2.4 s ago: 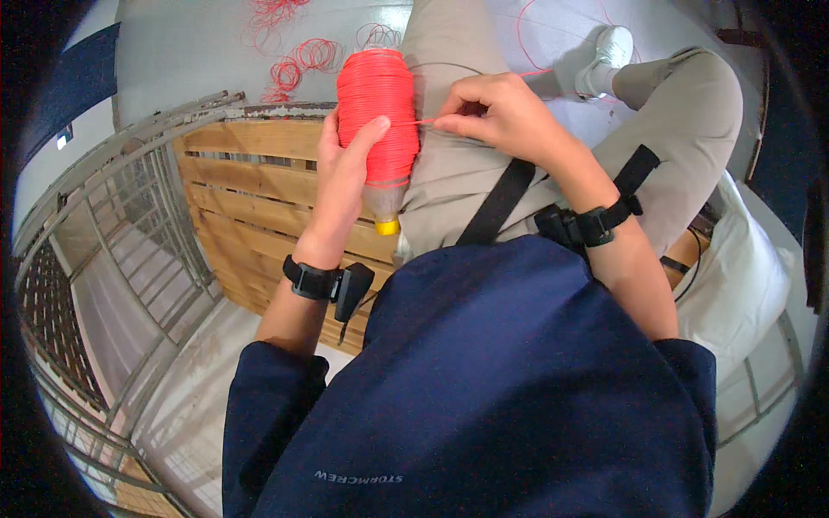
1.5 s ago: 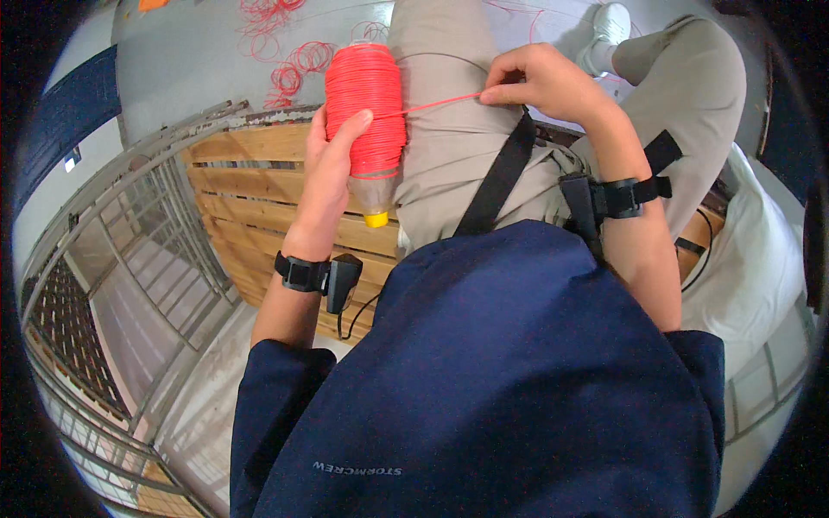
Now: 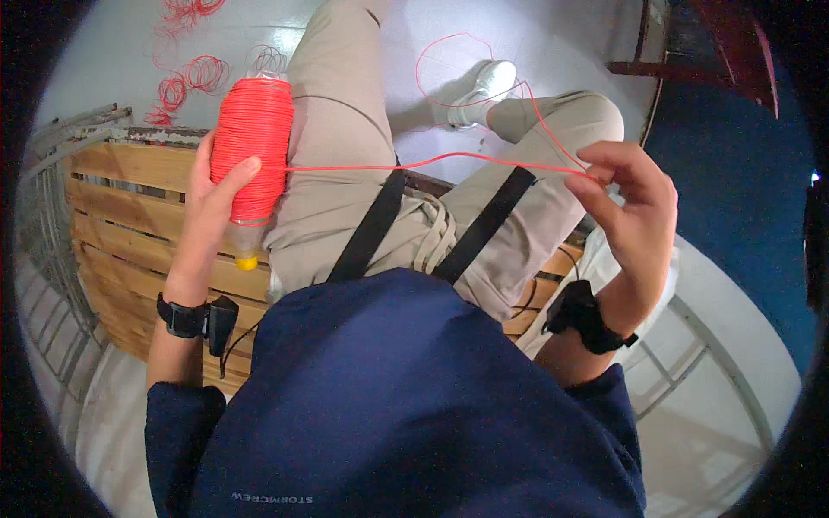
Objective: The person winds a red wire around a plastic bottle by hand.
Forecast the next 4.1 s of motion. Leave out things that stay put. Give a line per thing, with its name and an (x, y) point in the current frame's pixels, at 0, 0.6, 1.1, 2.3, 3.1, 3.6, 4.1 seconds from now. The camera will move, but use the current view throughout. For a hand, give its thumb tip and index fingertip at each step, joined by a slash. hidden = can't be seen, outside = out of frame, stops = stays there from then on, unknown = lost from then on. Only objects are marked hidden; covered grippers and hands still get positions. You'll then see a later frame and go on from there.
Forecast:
plastic bottle wound with red wire: (253, 159) (259, 159) (254, 161) (255, 158) (243, 142) hidden hidden
loose red wire strand: (447, 155) (459, 176) (460, 177) (467, 170) (486, 138) hidden hidden
left hand: (250, 154)/(236, 123) (251, 154)/(243, 123) (245, 156)/(239, 129) (241, 152)/(242, 130) (218, 135)/(236, 117) unknown
right hand: (570, 182)/(584, 153) (604, 220)/(625, 183) (613, 229)/(634, 201) (625, 231)/(645, 201) (677, 217)/(693, 189) unknown

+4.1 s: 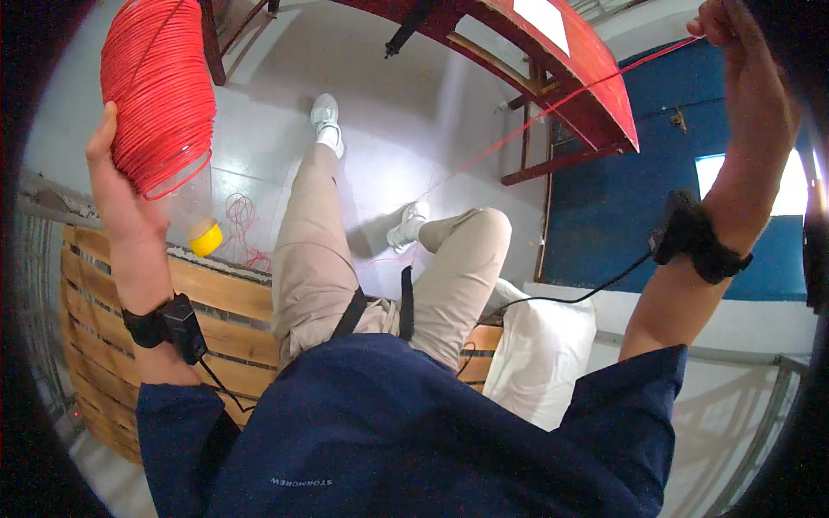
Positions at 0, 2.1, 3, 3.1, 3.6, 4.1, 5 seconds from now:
plastic bottle wound with red wire: (162, 106) (195, 299) (279, 283) (286, 281) (288, 285) hidden hidden
loose red wire strand: hidden (310, 279) (376, 235) (377, 233) (381, 230) (377, 234) hidden
left hand: (106, 106)/(136, 92) (181, 312)/(172, 265) (249, 292)/(272, 267) (259, 287)/(280, 269) (237, 295)/(288, 272) unknown

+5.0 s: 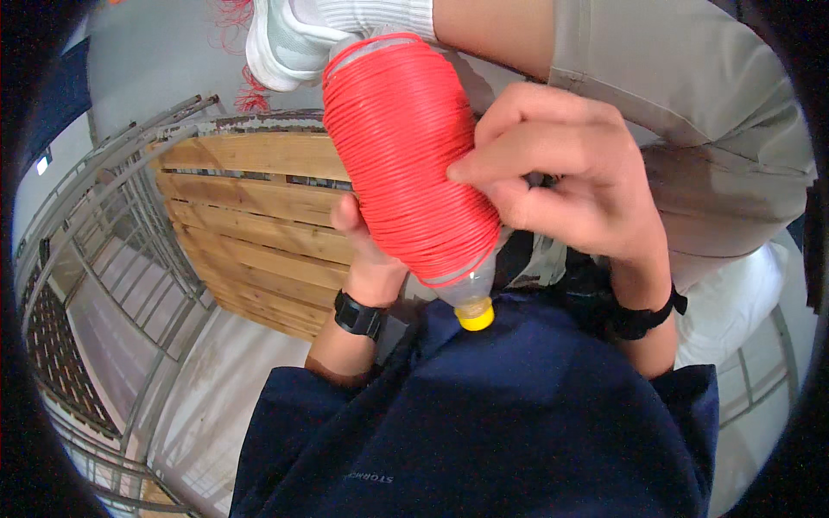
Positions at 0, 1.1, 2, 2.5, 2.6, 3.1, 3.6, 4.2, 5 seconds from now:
plastic bottle wound with red wire: hidden (404, 175) (386, 171) (386, 170) (389, 168) (404, 167) (401, 168) (394, 167) (387, 172)
right hand: (498, 180)/(467, 167) (500, 199)/(481, 186) (483, 186)/(461, 172) (488, 181)/(460, 174) (498, 180)/(469, 169) (511, 206)/(487, 195) (508, 186)/(489, 184) (502, 180)/(495, 167) (493, 190)/(496, 163)

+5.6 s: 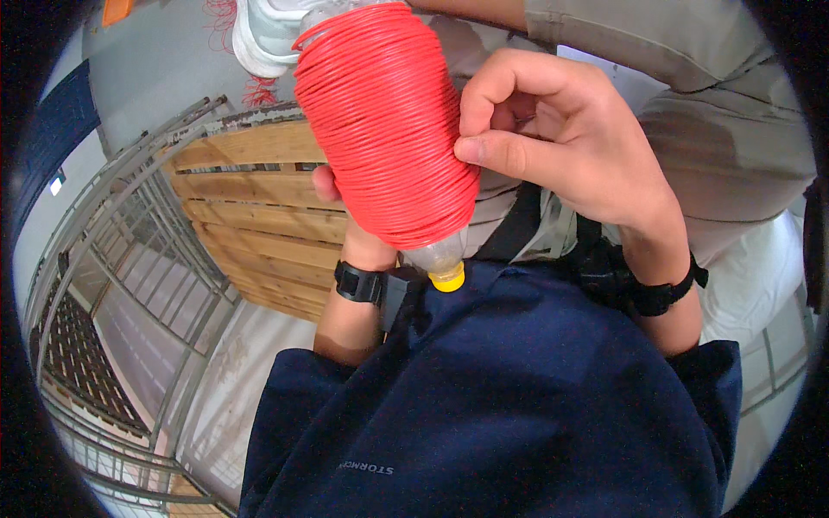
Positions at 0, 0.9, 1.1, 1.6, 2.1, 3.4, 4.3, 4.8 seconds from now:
plastic bottle wound with red wire: (389, 132) (379, 135) (375, 134) (397, 139) (394, 131) (381, 137) (378, 137) (369, 145)
left hand: (288, 176)/(381, 96) (277, 175)/(375, 86) (267, 175)/(380, 77) (328, 160)/(393, 110) (308, 166)/(391, 94) (313, 156)/(383, 106) (277, 171)/(400, 86) (278, 205)/(402, 93)
right hand: (466, 160)/(473, 140) (475, 158)/(451, 150) (477, 150)/(448, 141) (515, 149)/(485, 143) (490, 149)/(467, 138) (481, 152)/(456, 149) (468, 157)/(484, 126) (477, 172)/(483, 156)

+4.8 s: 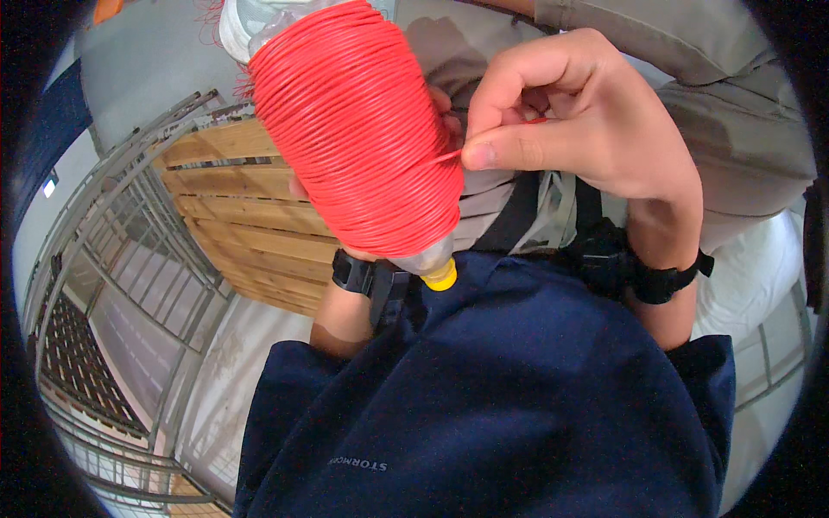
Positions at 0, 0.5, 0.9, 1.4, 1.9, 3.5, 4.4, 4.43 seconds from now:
plastic bottle wound with red wire: (361, 136) (364, 136) (364, 144) (394, 133) (396, 132) (378, 125) (374, 138) (376, 131)
loose red wire strand: (448, 157) (447, 157) (463, 173) (572, 154) hidden (441, 131) hidden hidden
left hand: (267, 199)/(395, 82) (276, 178)/(380, 74) (342, 147)/(379, 88) (285, 187)/(398, 103) (295, 157)/(402, 86) (254, 170)/(394, 55) (260, 186)/(370, 77) (262, 184)/(371, 77)
right hand: (475, 164)/(482, 147) (472, 163)/(474, 149) (492, 184)/(495, 169) (515, 192)/(468, 180) (484, 175)/(450, 164) (486, 134)/(485, 123) (481, 163)/(464, 151) (480, 160)/(462, 147)

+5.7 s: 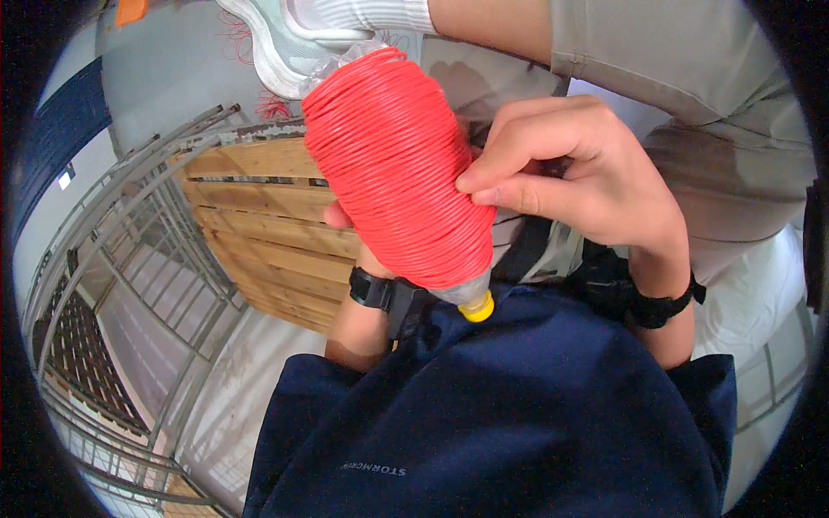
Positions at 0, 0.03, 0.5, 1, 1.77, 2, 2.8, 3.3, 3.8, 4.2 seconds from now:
left hand: (293, 232)/(386, 99) (309, 213)/(394, 106) (367, 169)/(423, 110) (298, 200)/(409, 111) (311, 195)/(398, 105) (315, 171)/(416, 105) (306, 177)/(398, 115) (301, 178)/(394, 116) (283, 199)/(406, 105) (290, 185)/(401, 96)
right hand: (492, 193)/(479, 181) (492, 197)/(477, 185) (506, 178)/(488, 169) (498, 177)/(493, 161) (498, 221)/(487, 210) (498, 205)/(477, 193) (488, 195)/(459, 184) (476, 192)/(479, 176) (480, 216)/(520, 169) (476, 218)/(506, 163)

